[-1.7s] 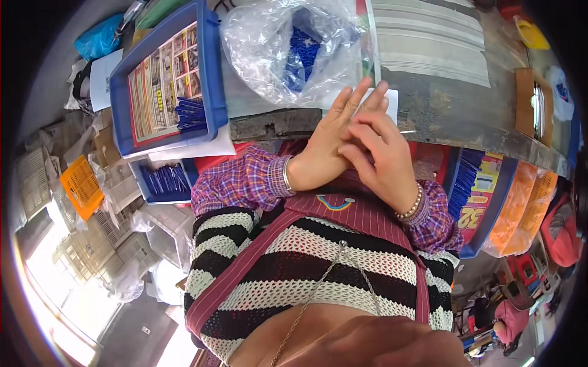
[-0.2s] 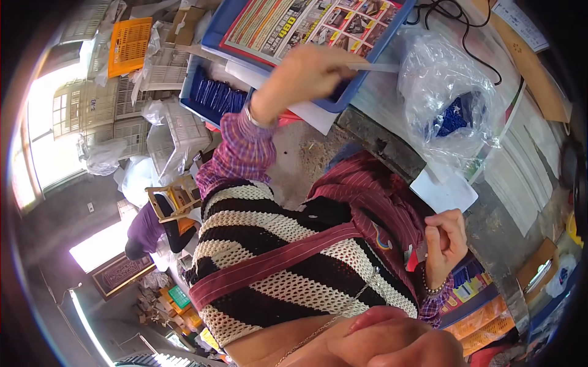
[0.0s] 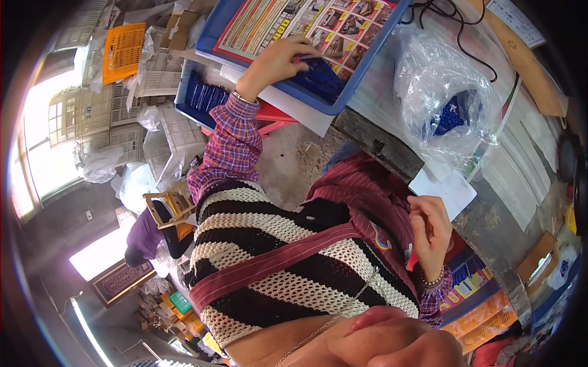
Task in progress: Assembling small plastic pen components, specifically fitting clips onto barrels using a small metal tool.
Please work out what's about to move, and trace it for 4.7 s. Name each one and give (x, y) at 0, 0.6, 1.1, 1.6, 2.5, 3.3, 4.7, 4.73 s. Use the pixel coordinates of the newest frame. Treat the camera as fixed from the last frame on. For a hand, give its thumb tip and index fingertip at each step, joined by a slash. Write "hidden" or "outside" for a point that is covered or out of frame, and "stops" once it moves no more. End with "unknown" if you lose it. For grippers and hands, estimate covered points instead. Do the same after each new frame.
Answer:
red-handled screwdriver: (311, 57) (323, 58) (323, 56) (302, 37) (452, 177) (449, 108) (447, 115) (448, 116)
long blue plastic pen clip: hidden hidden hidden (317, 39) (442, 193) (430, 180) (423, 187) (423, 186)
left hand: (305, 68)/(320, 54) (312, 73)/(325, 58) (316, 71)/(323, 55) (312, 49)/(312, 34) (435, 192)/(449, 188) (435, 115)/(442, 110) (452, 148)/(460, 142) (451, 150)/(459, 145)
right hand: (417, 213)/(415, 200) (406, 204)/(396, 195) (397, 209)/(393, 197) (396, 210)/(393, 199) (425, 204)/(419, 195) (421, 204)/(414, 191) stops

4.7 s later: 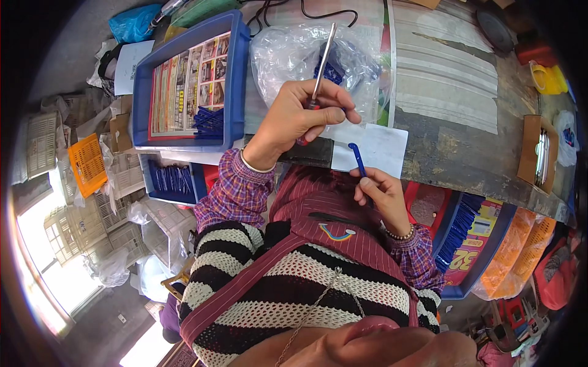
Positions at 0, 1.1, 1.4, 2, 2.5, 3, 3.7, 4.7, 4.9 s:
red-handled screwdriver: (317, 88) (337, 114) (361, 137) (376, 166) (375, 158) (296, 218) (338, 157) (343, 152) (353, 153)
long blue plastic pen clip: (358, 161) (369, 170) (367, 168) (365, 173) (366, 172) (361, 159) (368, 172) (368, 171) (366, 165)
left hand: (342, 113)/(347, 103) (355, 140)/(359, 134) (358, 157)/(361, 150) (358, 166)/(366, 161) (361, 163)/(368, 158) (363, 189)/(370, 196) (365, 170)/(371, 161) (365, 169)/(372, 162) (344, 165)/(356, 148)

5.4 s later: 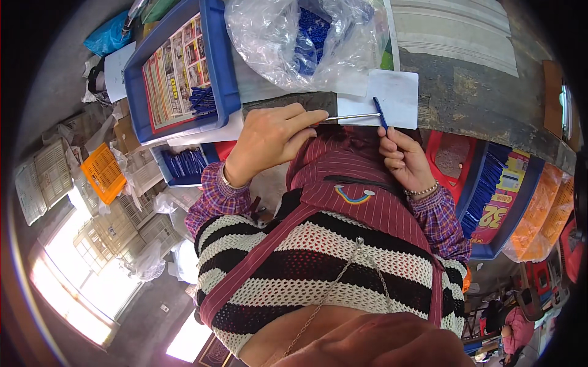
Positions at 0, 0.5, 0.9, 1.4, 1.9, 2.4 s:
red-handled screwdriver: (333, 118) (338, 118) (338, 116) (340, 91) (320, 116) (338, 101)
left hand: (309, 132)/(324, 116) (311, 131)/(333, 115) (308, 129)/(333, 112) (359, 115)/(366, 115) (364, 125)/(373, 124) (365, 117)/(369, 109)
right hand: (391, 129)/(380, 133) (386, 132)/(375, 134) (382, 133)/(372, 135) (377, 129)/(367, 129) stops

